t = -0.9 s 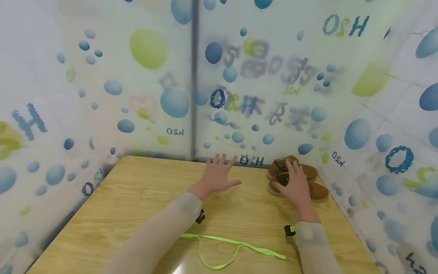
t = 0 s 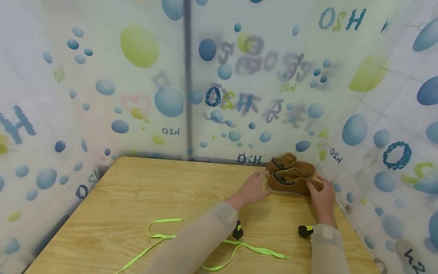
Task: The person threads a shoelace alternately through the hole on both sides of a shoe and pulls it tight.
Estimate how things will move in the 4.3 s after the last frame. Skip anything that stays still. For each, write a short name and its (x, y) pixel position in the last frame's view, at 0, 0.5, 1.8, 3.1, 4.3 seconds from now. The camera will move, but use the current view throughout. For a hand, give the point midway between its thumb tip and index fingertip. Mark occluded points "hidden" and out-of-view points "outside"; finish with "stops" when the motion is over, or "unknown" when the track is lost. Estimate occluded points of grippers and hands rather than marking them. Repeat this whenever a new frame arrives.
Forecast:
brown suede shoe: (293, 185) (293, 185) (285, 188) (244, 192) (208, 200)
left hand: (265, 180) (268, 179) (261, 182) (220, 186) (186, 196)
right hand: (311, 178) (316, 182) (308, 193) (271, 194) (244, 201)

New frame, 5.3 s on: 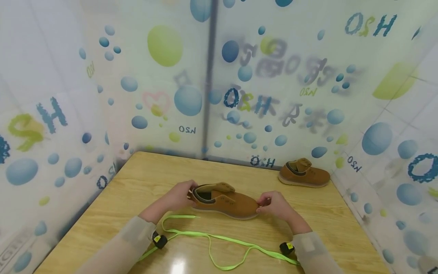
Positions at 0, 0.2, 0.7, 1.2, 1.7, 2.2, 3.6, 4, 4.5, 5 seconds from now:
right hand: (253, 208) (253, 208) (253, 207) (255, 207) (279, 227) (296, 257) (288, 246) (288, 242) (286, 247) (274, 232)

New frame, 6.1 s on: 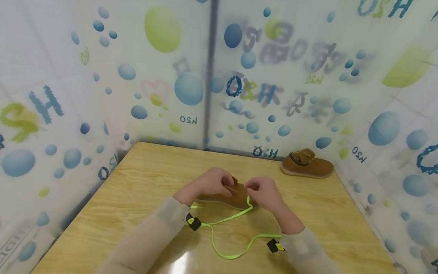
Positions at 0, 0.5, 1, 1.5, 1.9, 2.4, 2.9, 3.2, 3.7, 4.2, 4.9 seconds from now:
neon green shoelace: (224, 220) (225, 220) (224, 220) (222, 221) (222, 220) (223, 220) (223, 220) (222, 220) (224, 220) (234, 216) (231, 210)
left hand: (230, 191) (225, 194) (228, 198) (225, 200) (225, 200) (226, 193) (227, 196) (226, 195) (224, 185) (217, 169) (203, 148)
right hand: (241, 188) (234, 199) (236, 201) (233, 204) (233, 202) (231, 199) (231, 201) (231, 201) (232, 198) (233, 197) (236, 190)

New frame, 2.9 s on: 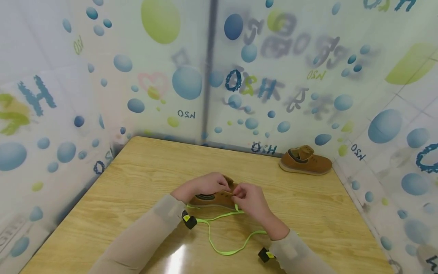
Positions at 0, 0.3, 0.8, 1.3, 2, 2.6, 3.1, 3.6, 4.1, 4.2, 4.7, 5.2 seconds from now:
neon green shoelace: (220, 216) (220, 217) (222, 216) (231, 213) (229, 207) (230, 204) stops
left hand: (224, 193) (224, 192) (222, 182) (215, 165) (201, 144) (182, 130) (194, 137) (226, 164) (227, 164) (227, 166) (223, 176) (223, 183)
right hand: (228, 197) (229, 197) (230, 195) (231, 193) (234, 187) (234, 187) (235, 183) (237, 162) (234, 168) (234, 168) (231, 175) (227, 181)

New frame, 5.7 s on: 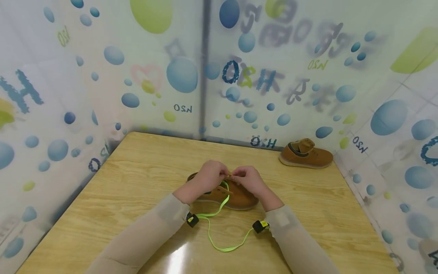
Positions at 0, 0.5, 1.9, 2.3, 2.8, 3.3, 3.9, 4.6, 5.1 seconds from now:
left hand: (224, 176) (223, 179) (225, 175) (214, 166) (208, 173) stops
right hand: (227, 177) (227, 178) (230, 172) (239, 166) (248, 161) (266, 154) (281, 152) (281, 152) (275, 152)

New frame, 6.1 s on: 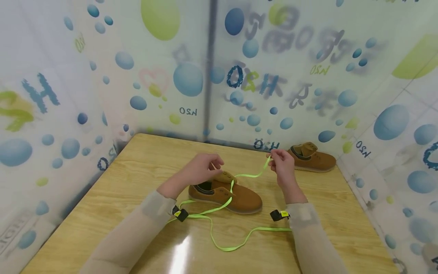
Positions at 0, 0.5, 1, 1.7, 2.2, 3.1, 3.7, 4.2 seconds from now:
left hand: (219, 170) (220, 187) (218, 193) (217, 193) (216, 193) (216, 193) (218, 189) (219, 187)
right hand: (268, 151) (248, 163) (235, 180) (227, 191) (226, 198) (223, 195) (222, 194) (228, 190)

